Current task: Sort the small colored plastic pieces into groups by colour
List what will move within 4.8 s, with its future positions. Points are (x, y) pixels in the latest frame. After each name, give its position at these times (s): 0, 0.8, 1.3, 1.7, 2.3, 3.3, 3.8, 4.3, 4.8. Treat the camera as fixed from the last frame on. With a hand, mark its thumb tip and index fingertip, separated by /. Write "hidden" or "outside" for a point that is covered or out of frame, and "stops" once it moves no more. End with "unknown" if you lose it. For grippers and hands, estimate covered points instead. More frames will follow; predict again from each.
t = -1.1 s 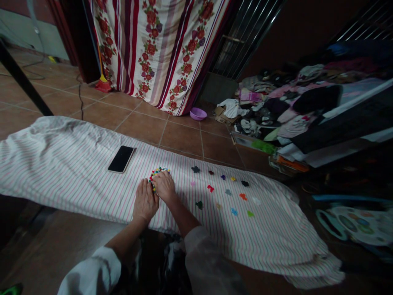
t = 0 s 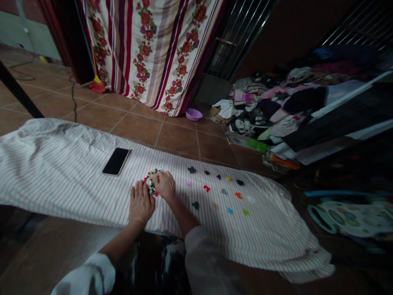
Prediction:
dark grey plastic piece: (157, 173) (189, 168) (189, 169) (191, 169) (190, 169) hidden hidden hidden hidden
right hand: (156, 176)/(156, 179) (191, 169)/(189, 167) (192, 167)/(189, 166) (192, 169)/(189, 166) (191, 169)/(188, 167) (160, 185)/(156, 184) (154, 189)/(151, 188) (153, 190)/(151, 191) (150, 190)/(150, 190)

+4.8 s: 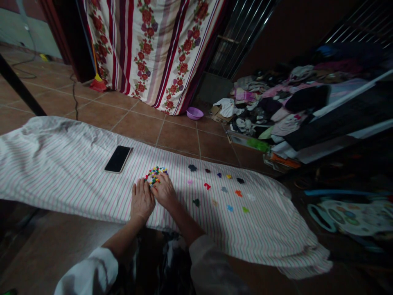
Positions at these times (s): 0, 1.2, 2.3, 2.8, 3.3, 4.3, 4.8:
dark grey plastic piece: hidden (156, 181) (193, 170) (197, 170) (196, 170) hidden hidden
right hand: (151, 187)/(151, 187) (156, 182)/(154, 180) (193, 171)/(191, 169) (198, 170)/(196, 168) (195, 170)/(193, 167) (168, 182)/(164, 180) (164, 182)/(158, 179)

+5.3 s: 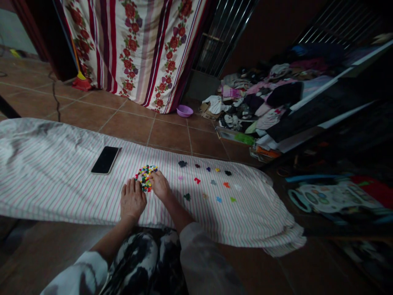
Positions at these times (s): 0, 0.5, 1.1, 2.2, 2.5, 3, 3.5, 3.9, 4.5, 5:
light grey plastic piece: hidden hidden (153, 176) (210, 179) (216, 181) (214, 182) (216, 183) hidden hidden hidden
right hand: (151, 179)/(148, 179) (150, 179)/(148, 180) (154, 177)/(152, 178) (212, 182)/(209, 178) (219, 183)/(215, 180) (217, 186)/(212, 180) (217, 186)/(213, 181) (217, 186)/(213, 181) (182, 180)/(176, 177) (154, 186)/(150, 185)

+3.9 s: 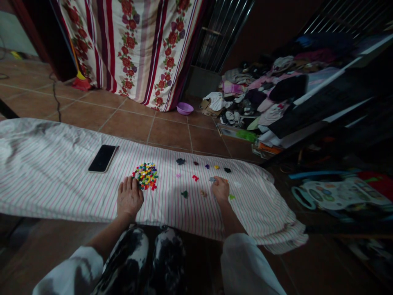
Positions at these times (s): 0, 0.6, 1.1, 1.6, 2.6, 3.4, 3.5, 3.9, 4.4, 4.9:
light grey plastic piece: hidden hidden hidden hidden (151, 180) (175, 177) (178, 177) (200, 178) (217, 183) (214, 181)
right hand: (216, 183)/(212, 178) (179, 178)/(174, 174) (151, 184)/(147, 183) (150, 185)/(147, 184) (152, 183)/(149, 180) (177, 180)/(172, 176) (181, 180)/(177, 176) (203, 181)/(199, 177) (220, 184)/(217, 181) (216, 184)/(213, 179)

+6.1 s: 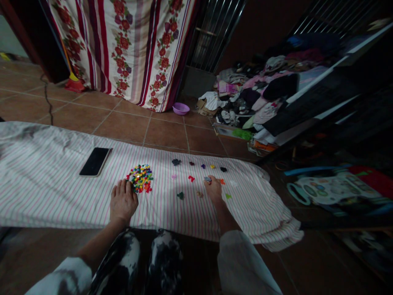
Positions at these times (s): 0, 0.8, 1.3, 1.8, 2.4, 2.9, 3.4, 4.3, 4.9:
red plastic piece: hidden hidden (149, 189) (150, 188) (156, 190) (155, 189) (162, 188) (193, 180) (191, 179)
right hand: (207, 182)/(206, 178) (205, 177)/(205, 173) (170, 180)/(166, 177) (153, 190)/(150, 188) (156, 190)/(154, 190) (156, 190)/(154, 189) (163, 188)/(160, 186) (193, 181)/(190, 179) (190, 180)/(188, 175)

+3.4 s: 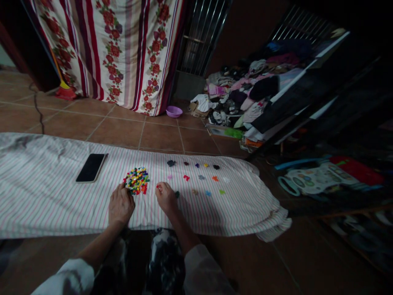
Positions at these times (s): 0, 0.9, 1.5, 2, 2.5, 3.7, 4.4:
red plastic piece: (159, 188) (188, 179) stops
left hand: (129, 194)/(130, 190) (129, 195)/(130, 190) (130, 195)/(129, 189) (130, 195)/(130, 189) (129, 195)/(129, 188) (140, 198)/(129, 177) (140, 195)/(131, 176)
right hand: (159, 188)/(156, 187) (188, 180)/(185, 178) (185, 180)/(183, 175) stops

